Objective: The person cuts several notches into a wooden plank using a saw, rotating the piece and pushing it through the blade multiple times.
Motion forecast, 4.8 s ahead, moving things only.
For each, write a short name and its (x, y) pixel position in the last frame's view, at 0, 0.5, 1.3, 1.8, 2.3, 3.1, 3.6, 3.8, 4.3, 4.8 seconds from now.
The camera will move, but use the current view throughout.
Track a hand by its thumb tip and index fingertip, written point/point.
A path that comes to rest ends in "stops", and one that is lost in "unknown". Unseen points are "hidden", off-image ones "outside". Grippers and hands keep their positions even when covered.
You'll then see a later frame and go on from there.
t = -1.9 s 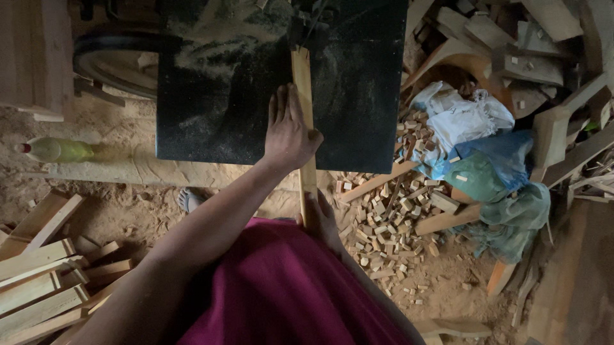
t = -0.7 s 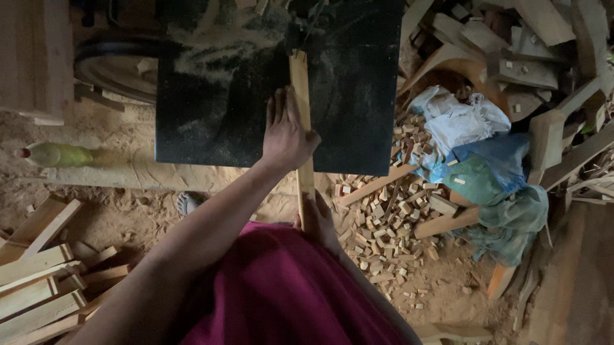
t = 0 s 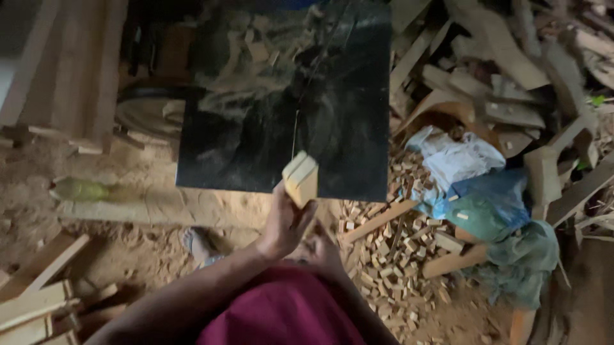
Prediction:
light wooden plank: (300, 192) (212, 180) (214, 135) (215, 127) stops
left hand: (315, 204)/(301, 176) (266, 170)/(269, 142) (260, 134)/(253, 117) (263, 126)/(255, 109) (264, 126)/(255, 107) (264, 125)/(255, 106) stops
right hand: (295, 247)/(309, 217) (337, 205)/(345, 188) (336, 194)/(343, 176) stops

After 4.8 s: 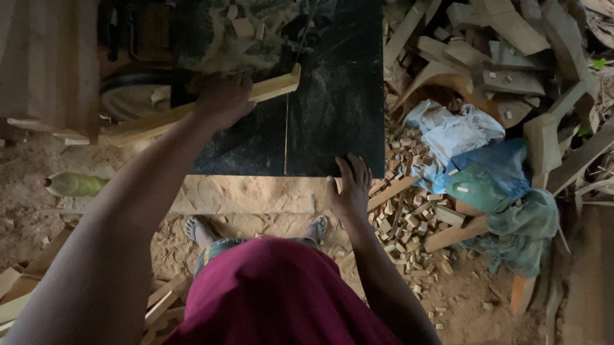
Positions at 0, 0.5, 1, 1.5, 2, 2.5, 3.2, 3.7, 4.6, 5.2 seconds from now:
light wooden plank: (201, 110) (315, 160) (349, 159) (351, 136) (352, 88) (350, 82) (349, 80) (348, 81) (350, 80) (344, 144)
left hand: (253, 107)/(244, 85) (320, 181)/(307, 160) (258, 150)/(253, 126) (278, 144)/(275, 133) (283, 102)/(279, 93) (280, 99)/(278, 89) (280, 98)/(276, 89) (279, 100)/(276, 90) (282, 96)/(277, 89) (286, 183)/(279, 173)
right hand: (329, 177)/(339, 158) (285, 210)/(316, 174) (348, 170)/(337, 147) (338, 146)/(345, 128) (335, 101)/(347, 78) (336, 94)/(347, 72) (334, 94)/(345, 71) (335, 93)/(345, 72) (335, 91)/(345, 70) (344, 161)/(345, 141)

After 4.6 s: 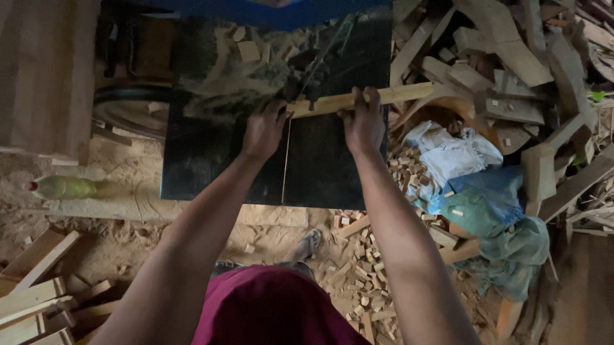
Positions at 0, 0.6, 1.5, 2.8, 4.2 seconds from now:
light wooden plank: (360, 100) (350, 171) (300, 182) (290, 173) (291, 170)
left hand: (287, 112)/(282, 103) (287, 208)/(280, 196) (263, 234)/(260, 203) (300, 245)/(280, 199) (301, 244)/(281, 198)
right hand: (343, 109)/(356, 89) (348, 185)/(351, 166) (306, 220)/(318, 197) (280, 173)/(306, 140) (283, 173)/(305, 140)

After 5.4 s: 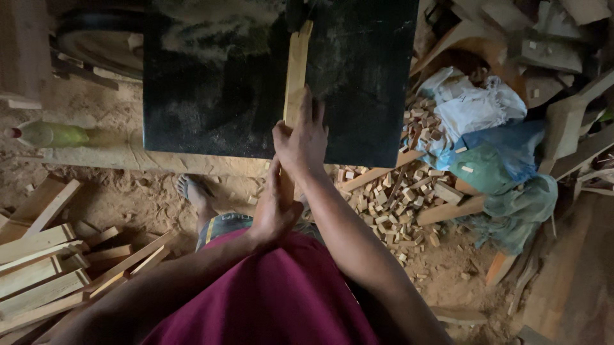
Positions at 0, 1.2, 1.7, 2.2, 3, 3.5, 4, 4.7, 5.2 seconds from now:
left hand: (296, 204)/(275, 153) (298, 202)/(272, 153) (283, 205)/(269, 153) stops

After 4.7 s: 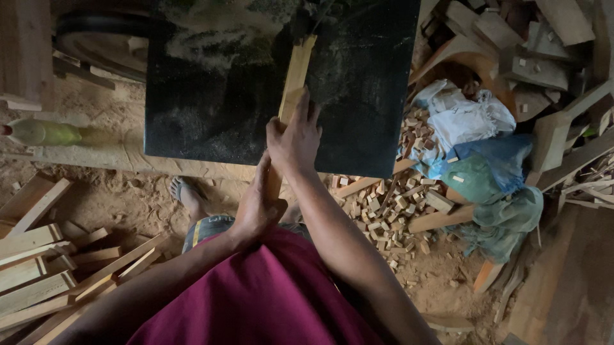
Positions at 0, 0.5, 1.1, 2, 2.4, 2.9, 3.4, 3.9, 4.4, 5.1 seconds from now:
light wooden plank: (287, 123) (288, 122) (287, 132) (302, 225) (280, 192) (204, 42) (203, 31) (200, 23) (201, 20) (200, 11)
left hand: (278, 203)/(265, 151) (280, 204)/(266, 150) (279, 216)/(265, 163) (285, 223)/(287, 177) (272, 219)/(265, 159) (234, 67)/(231, 60) (259, 59)/(258, 29) (257, 50)/(256, 24) (260, 47)/(257, 22) (258, 42)/(256, 20)
right hand: (275, 121)/(309, 89) (276, 121)/(310, 86) (276, 132)/(311, 99) (274, 252)/(285, 219) (311, 236)/(329, 188) (354, 163)/(367, 148) (356, 160)/(367, 145) stops

